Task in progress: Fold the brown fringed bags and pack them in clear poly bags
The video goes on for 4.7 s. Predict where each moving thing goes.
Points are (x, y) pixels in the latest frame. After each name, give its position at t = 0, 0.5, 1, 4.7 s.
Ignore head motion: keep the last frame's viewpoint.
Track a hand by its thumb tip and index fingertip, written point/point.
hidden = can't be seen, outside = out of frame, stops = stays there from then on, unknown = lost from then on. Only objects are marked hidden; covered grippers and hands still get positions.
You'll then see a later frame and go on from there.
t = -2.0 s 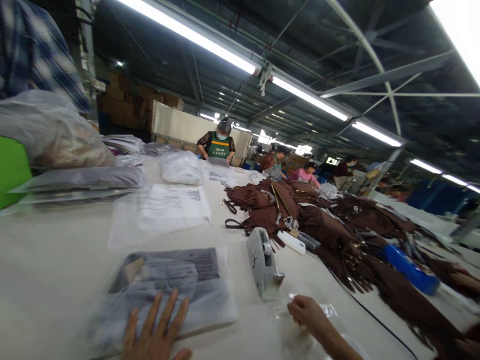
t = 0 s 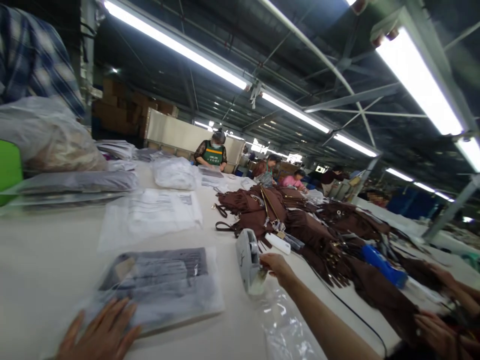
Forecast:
bag packed in clear poly bag: (156, 290) (156, 290) (156, 290) (82, 182)
right hand: (259, 253)/(260, 260) (264, 279)/(269, 290) (200, 305)/(201, 308) (81, 182)/(79, 186)

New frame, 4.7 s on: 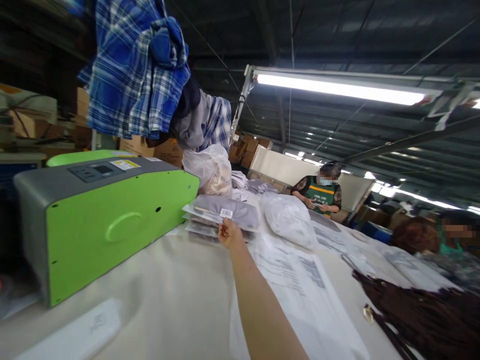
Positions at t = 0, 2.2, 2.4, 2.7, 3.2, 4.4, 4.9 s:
right hand: (225, 214)/(222, 216) outside outside outside unknown

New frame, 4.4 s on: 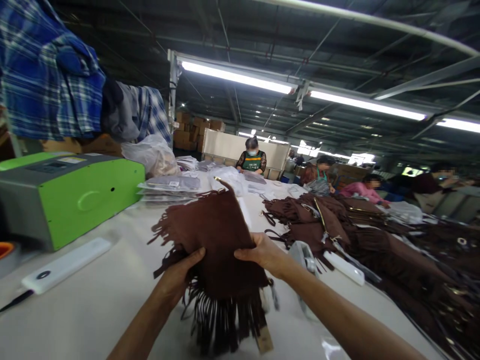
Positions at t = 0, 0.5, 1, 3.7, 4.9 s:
brown fringed bag: (216, 250) (214, 238) (230, 290) hidden (200, 262)
dark metal thermos: hidden hidden hidden outside (66, 285)
right hand: (236, 259)/(231, 250) (226, 260)/(211, 256) (217, 313)/(203, 325) unknown

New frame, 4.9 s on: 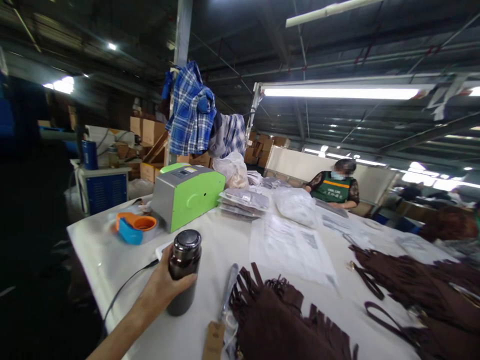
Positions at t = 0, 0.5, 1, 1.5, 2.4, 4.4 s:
dark metal thermos: (183, 272) (184, 275) (179, 277) (175, 280) (174, 281) (174, 297)
left hand: (192, 271)/(182, 244) (189, 279)/(178, 242) (181, 259)/(176, 224) (193, 268)/(204, 251) (189, 284)/(203, 265) unknown

